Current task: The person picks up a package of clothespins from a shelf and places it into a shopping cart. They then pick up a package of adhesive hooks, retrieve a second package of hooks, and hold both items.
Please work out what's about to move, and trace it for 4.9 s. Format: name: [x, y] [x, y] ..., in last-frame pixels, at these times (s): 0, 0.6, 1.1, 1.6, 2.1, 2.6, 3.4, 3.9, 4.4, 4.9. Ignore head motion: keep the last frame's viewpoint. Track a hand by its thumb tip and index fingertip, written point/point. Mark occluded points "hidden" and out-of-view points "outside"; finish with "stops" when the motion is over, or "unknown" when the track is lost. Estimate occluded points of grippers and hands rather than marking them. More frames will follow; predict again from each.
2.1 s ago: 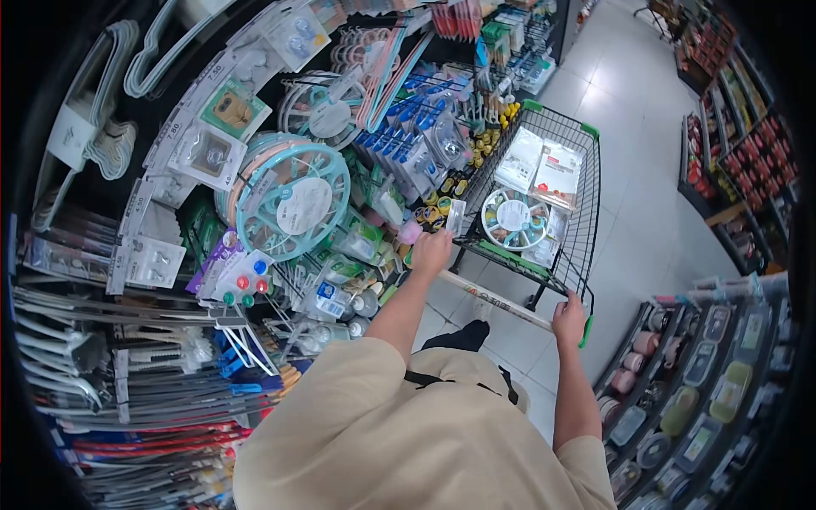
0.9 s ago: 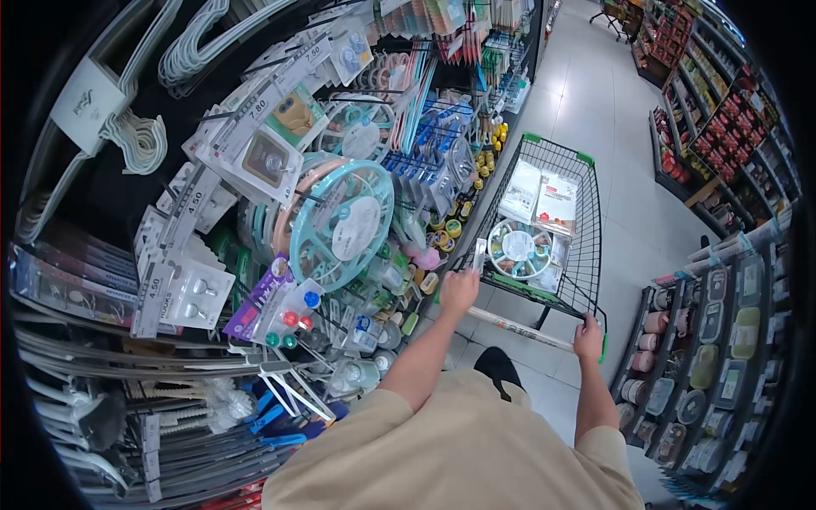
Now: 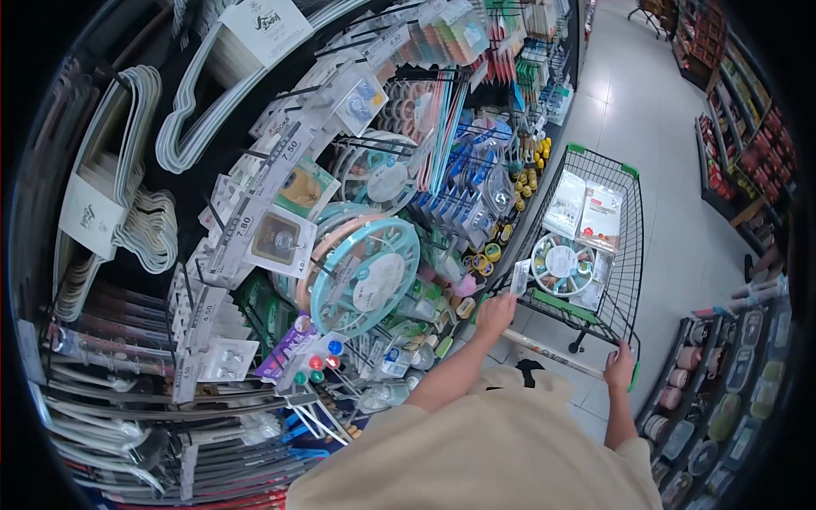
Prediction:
black wire shopping cart with green trim: [578, 249] [575, 243] [560, 249] stops
square sticky hook package: [520, 277] [512, 262] [513, 271] [352, 271] [303, 278] [290, 267] [290, 271] [289, 264] [286, 249] [278, 244]
left hand: [514, 296]/[507, 302] [508, 279]/[502, 284] [490, 281]/[489, 281] [319, 299]/[333, 285] [255, 298]/[273, 289] [253, 280]/[261, 265] [242, 268]/[253, 250] [247, 259]/[255, 247] [311, 367]/[307, 350] [394, 407]/[397, 403]
right hand: [616, 354]/[619, 341] [601, 331]/[604, 318] [547, 294]/[548, 279] [403, 267]/[395, 227] [333, 289]/[310, 256] [308, 288]/[290, 247] [301, 286]/[285, 241] [297, 277]/[282, 235] [298, 270]/[280, 224] [287, 261]/[276, 217]

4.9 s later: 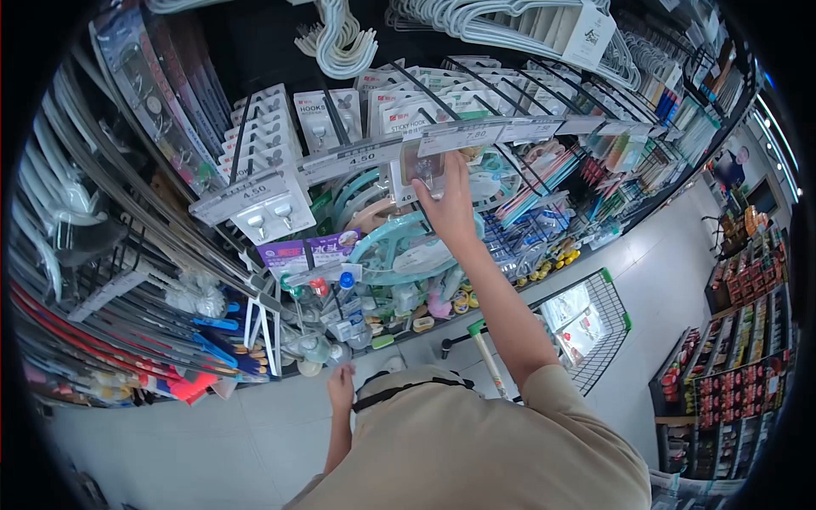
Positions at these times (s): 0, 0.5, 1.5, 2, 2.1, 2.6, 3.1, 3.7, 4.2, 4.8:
black wire shopping cart with green trim: [567, 338] [567, 338] [576, 377] [583, 373] [584, 369] [576, 353] [591, 326] [598, 309] [608, 301] [612, 295]
white HOOKS two-hook package: hidden hidden [502, 368] [502, 368] [502, 368] [502, 368] [502, 368] [502, 368] [502, 368] [595, 328]
left hand: [345, 367]/[348, 365] [336, 417]/[341, 418] [514, 329]/[511, 321] [510, 328]/[509, 325] [509, 327]/[509, 324] [507, 309]/[499, 302] [530, 288]/[520, 287] [544, 280]/[535, 278] [564, 279]/[559, 275] [577, 276]/[571, 273]
right hand: [418, 183]/[450, 144] [484, 226]/[501, 203] [539, 428]/[551, 427] [549, 417]/[553, 417] [552, 412]/[556, 411] [559, 396]/[560, 394] [573, 372]/[570, 372] [586, 358]/[584, 358] [592, 340]/[590, 344] [603, 330]/[600, 334]

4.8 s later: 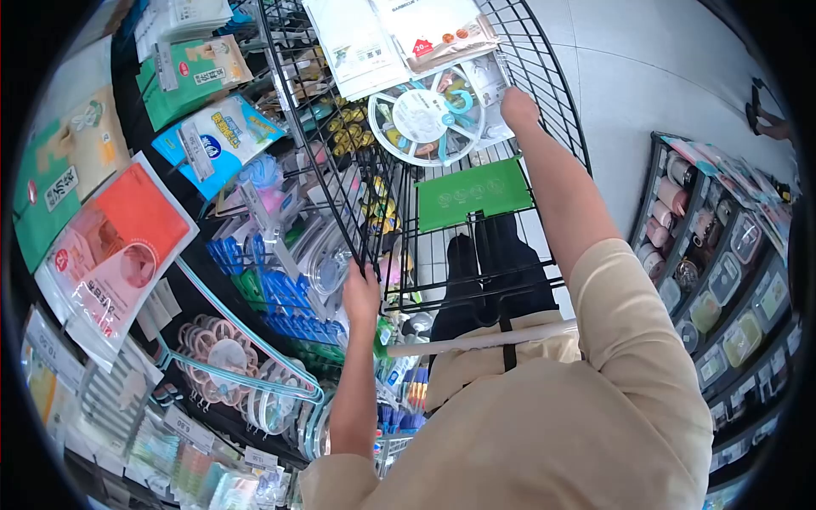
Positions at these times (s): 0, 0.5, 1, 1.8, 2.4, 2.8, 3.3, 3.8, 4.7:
black wire shopping cart with green trim: [433, 140] [436, 134] [416, 169] [411, 188] stops
white HOOKS two-hook package: [493, 112] [499, 105] [421, 248] [351, 410] [353, 425] [368, 420] [363, 443] [342, 488] [319, 507]
left hand: [368, 264]/[360, 261] [366, 262]/[359, 257] [344, 280]/[333, 267] [346, 426]/[339, 407] [355, 446]/[348, 429] [375, 434]/[367, 422] [372, 457]/[366, 445] [360, 499]/[353, 493] outside/[330, 507]
right hand: [508, 95]/[512, 98] [515, 137]/[516, 134] [481, 282]/[466, 260] [363, 429]/[326, 427] [352, 434]/[328, 432] [360, 431]/[336, 433] [344, 456]/[334, 452] [338, 500]/[322, 500] outside

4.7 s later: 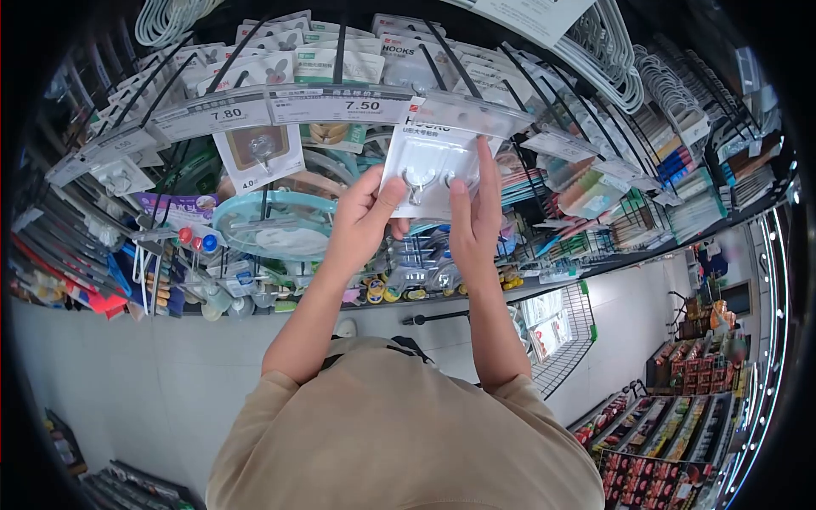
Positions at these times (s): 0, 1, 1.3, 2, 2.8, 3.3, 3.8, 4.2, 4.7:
black wire shopping cart with green trim: [546, 334] [546, 334] [546, 334] [546, 334] [549, 352] [549, 346] [546, 341] [549, 343] [558, 347]
white HOOKS two-hook package: [436, 163] [410, 97] [405, 93] [412, 91] stops
white HOOKS two-hook package: hidden hidden hidden [514, 364] [514, 364] [514, 364] [516, 363] [520, 363] [537, 361]
left hand: [401, 181]/[414, 181] [361, 202]/[358, 176] [384, 206]/[386, 185] [491, 334]/[499, 329] [502, 317]/[506, 312] [496, 312]/[501, 311] stops
right hand: [459, 182]/[479, 141] [429, 134]/[457, 90] [428, 139]/[460, 98] [535, 319]/[543, 309] [532, 370]/[530, 367] [516, 374]/[511, 372] [515, 363]/[509, 364] [516, 365]/[513, 365] [531, 367]/[530, 366]

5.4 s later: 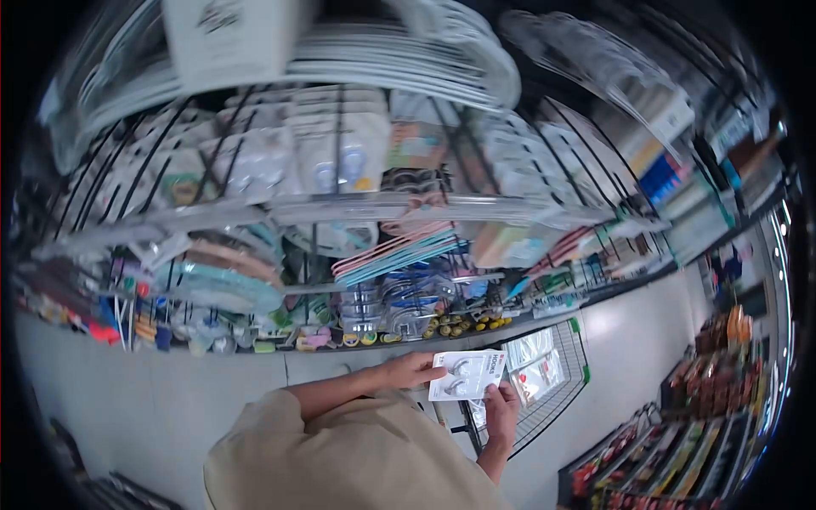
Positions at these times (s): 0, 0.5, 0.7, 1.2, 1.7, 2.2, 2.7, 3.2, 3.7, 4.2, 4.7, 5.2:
black wire shopping cart with green trim: [529, 382] [529, 382] [529, 382] [529, 382] [529, 382] [529, 382] [529, 382] [529, 382] [529, 382] [519, 410] [521, 404] [522, 395]
white HOOKS two-hook package: [467, 375] [337, 316] [296, 292] [263, 255] [259, 240] [263, 230] [264, 187] [260, 174] stops
left hand: [443, 372]/[452, 365] [321, 347]/[323, 315] [279, 325]/[282, 294] [241, 294]/[249, 263] [247, 279]/[260, 251] [239, 293]/[255, 264] [248, 364]/[265, 340] [281, 369]/[299, 350] [421, 386]/[426, 377] [464, 384]/[465, 376] [461, 388]/[465, 381] [458, 381]/[464, 378]
right hand: [492, 388]/[492, 383] [372, 335]/[395, 295] [328, 326]/[355, 272] [279, 306]/[287, 252] [266, 286]/[265, 238] [284, 264]/[276, 226] [291, 221]/[296, 192] [332, 249]/[334, 220] [494, 417]/[502, 411] [486, 439]/[493, 435] [481, 420]/[480, 421] [476, 420]/[477, 425]

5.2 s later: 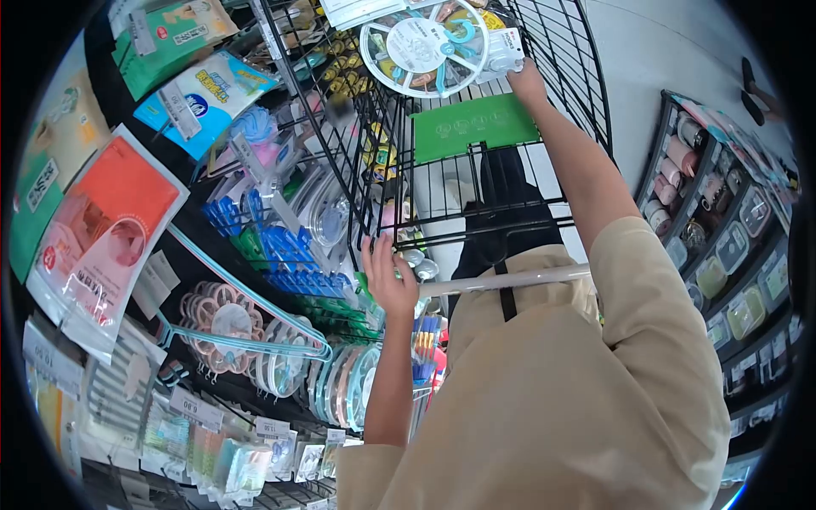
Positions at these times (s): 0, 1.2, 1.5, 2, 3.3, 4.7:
black wire shopping cart with green trim: [440, 102] [438, 145] [430, 171] stops
white HOOKS two-hook package: hidden [506, 116] [415, 275] [329, 399] [353, 450] [330, 468]
smaller white HOOKS package: [501, 54] [513, 124] [414, 272] [360, 393] [403, 407] [396, 406]
left hand: [394, 258]/[389, 239] [383, 272]/[378, 259] [368, 295]/[366, 271] [335, 406]/[329, 386] [373, 451]/[357, 445] [344, 467]/[335, 463]
right hand: [509, 71]/[522, 62] [533, 133]/[529, 122] [469, 296]/[454, 269] [378, 412]/[369, 394] [380, 433]/[371, 426] [377, 429]/[371, 424]

